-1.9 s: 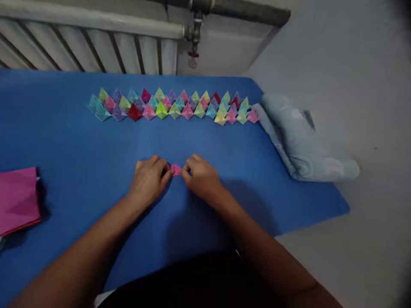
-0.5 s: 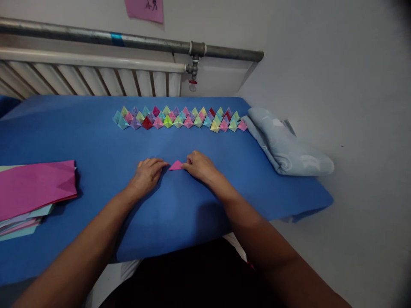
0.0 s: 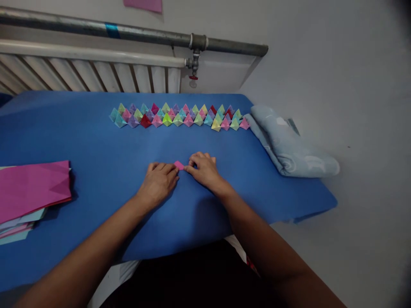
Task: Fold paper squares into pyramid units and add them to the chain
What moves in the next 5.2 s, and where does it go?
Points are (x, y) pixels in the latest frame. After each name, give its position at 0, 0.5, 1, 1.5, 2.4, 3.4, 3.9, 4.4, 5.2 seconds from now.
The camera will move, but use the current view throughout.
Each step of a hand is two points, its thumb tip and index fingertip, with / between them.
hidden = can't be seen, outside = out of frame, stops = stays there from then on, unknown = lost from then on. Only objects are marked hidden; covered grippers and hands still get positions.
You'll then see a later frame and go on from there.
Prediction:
small pink folded paper: (179, 165) (179, 165) (183, 168) (183, 166) (174, 154) (169, 150) (171, 153) stops
left hand: (177, 176)/(180, 171) (181, 175)/(179, 177) (179, 168)/(180, 168) (179, 166)/(179, 168) (171, 156)/(173, 154) (172, 153)/(166, 148) (175, 158)/(169, 150) (176, 163)/(173, 156) (178, 159)/(173, 164)
right hand: (184, 165)/(190, 169) (186, 167)/(191, 168) (185, 156)/(188, 156) (185, 145)/(188, 147) (173, 156)/(172, 154) (175, 154)/(171, 152) (170, 155)/(173, 158) (172, 155)/(173, 160) (173, 152)/(175, 158)

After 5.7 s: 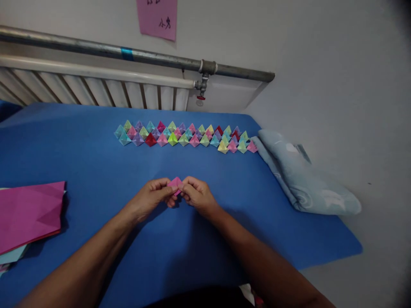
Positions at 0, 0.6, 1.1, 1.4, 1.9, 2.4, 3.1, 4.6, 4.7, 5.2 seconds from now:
small pink folded paper: (176, 185) (175, 189) (173, 190) (174, 189) (175, 194) stops
left hand: (181, 187)/(177, 194) (178, 182)/(174, 194) (176, 181)/(172, 190) (175, 180)/(171, 190) (171, 185)/(174, 186) (173, 201)/(179, 200) (174, 199)/(175, 199) (174, 191)/(169, 198) stops
right hand: (178, 184)/(183, 192) (174, 191)/(178, 198) (171, 197)/(169, 199) (174, 197)/(170, 199) (178, 192)/(178, 192) (182, 201)/(176, 194) (180, 199)/(178, 199) (182, 190)/(186, 196) (182, 190)/(185, 196) (178, 188)/(185, 194)

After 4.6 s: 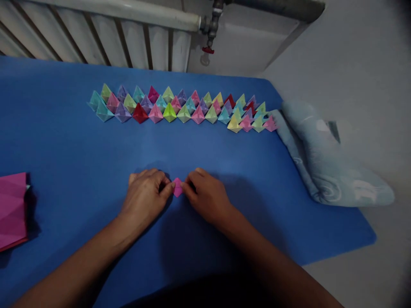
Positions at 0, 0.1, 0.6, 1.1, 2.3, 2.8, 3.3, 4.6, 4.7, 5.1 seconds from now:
small pink folded paper: (178, 187) (178, 187) (177, 187) (176, 185) (175, 189) (176, 187) (179, 188) (182, 174) (182, 174) (185, 174)
left hand: (173, 182)/(167, 190) (173, 182)/(167, 190) (171, 182)/(166, 189) (171, 183)/(161, 184) (167, 185)/(161, 186) (166, 186)/(161, 188) (177, 185)/(181, 189) (180, 179)/(172, 169) (180, 179)/(175, 166) (182, 181)/(175, 169)
right hand: (183, 181)/(187, 187) (183, 181)/(187, 187) (178, 179)/(187, 184) (176, 179)/(185, 182) (173, 184)/(181, 181) (182, 183)/(183, 180) (181, 184)/(183, 179) (176, 185)/(181, 185) (178, 184)/(181, 185) (183, 181)/(186, 185)

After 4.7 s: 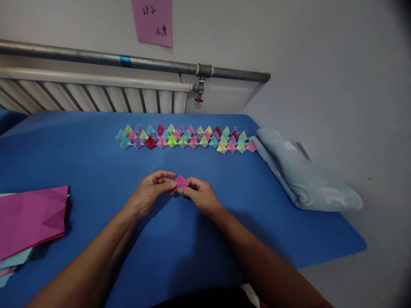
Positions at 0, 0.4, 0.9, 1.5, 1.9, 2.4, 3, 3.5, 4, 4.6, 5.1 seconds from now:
small pink folded paper: (181, 181) (183, 181) (182, 186) (181, 189) stops
left hand: (179, 183)/(176, 176) (180, 184)/(176, 178) (180, 186)/(180, 179) (176, 188)/(177, 193) (179, 196)/(178, 200) (179, 194)/(181, 196) (178, 190)/(176, 195) (177, 188)/(173, 194) (176, 187)/(172, 193) (173, 201)/(181, 192) (171, 204)/(180, 196)
right hand: (178, 188)/(180, 190) (182, 186)/(184, 190) (180, 189)/(185, 194) (182, 190)/(182, 193) (185, 196)/(183, 195) (185, 193)/(184, 196) (185, 188)/(188, 194) (185, 188)/(188, 193) (184, 188)/(187, 192) (181, 187)/(187, 191) (181, 190)/(187, 191)

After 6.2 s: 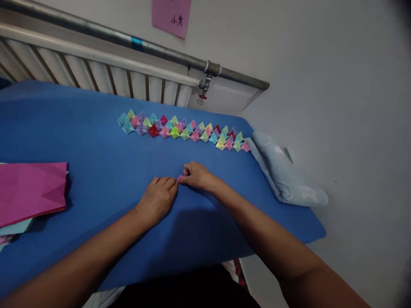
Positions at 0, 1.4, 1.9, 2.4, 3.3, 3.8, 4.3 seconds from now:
small pink folded paper: (180, 179) (183, 179) (183, 177) (183, 179) (183, 182) (184, 179) (184, 171)
left hand: (174, 189)/(180, 185) (179, 186)/(185, 183) (176, 184)/(181, 176) (176, 177)/(181, 175) (181, 180)/(182, 181) (179, 177)/(182, 181) (188, 174)/(185, 170)
right hand: (178, 179)/(185, 178) (188, 179)/(191, 175) (188, 179)/(186, 177) (191, 179)/(189, 179) (184, 181)/(183, 184) (187, 178)/(187, 182) (189, 175)/(187, 178)

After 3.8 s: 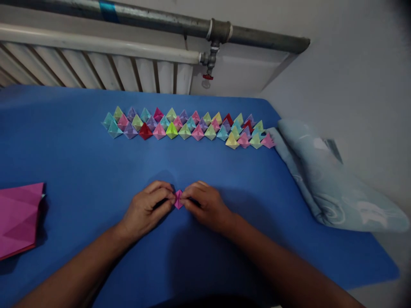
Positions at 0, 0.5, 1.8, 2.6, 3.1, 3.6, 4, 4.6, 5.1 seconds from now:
small pink folded paper: (179, 199) (177, 191) (180, 187) (175, 186) (174, 186) (175, 189) (178, 190) (182, 198) (183, 199)
left hand: (172, 198)/(176, 202) (182, 196)/(179, 188) (183, 185)/(179, 177) (174, 183)/(177, 173) (172, 185)/(179, 176) (171, 185)/(179, 181) (172, 187)/(182, 178) (179, 193)/(190, 184) (180, 192)/(180, 200)
right hand: (182, 198)/(182, 204) (184, 196)/(181, 200) (188, 186)/(187, 191) (189, 201)/(173, 199) (185, 205)/(173, 201) (181, 197)/(181, 207) (185, 193)/(184, 202) (185, 191)/(183, 194) (184, 188)/(184, 195)

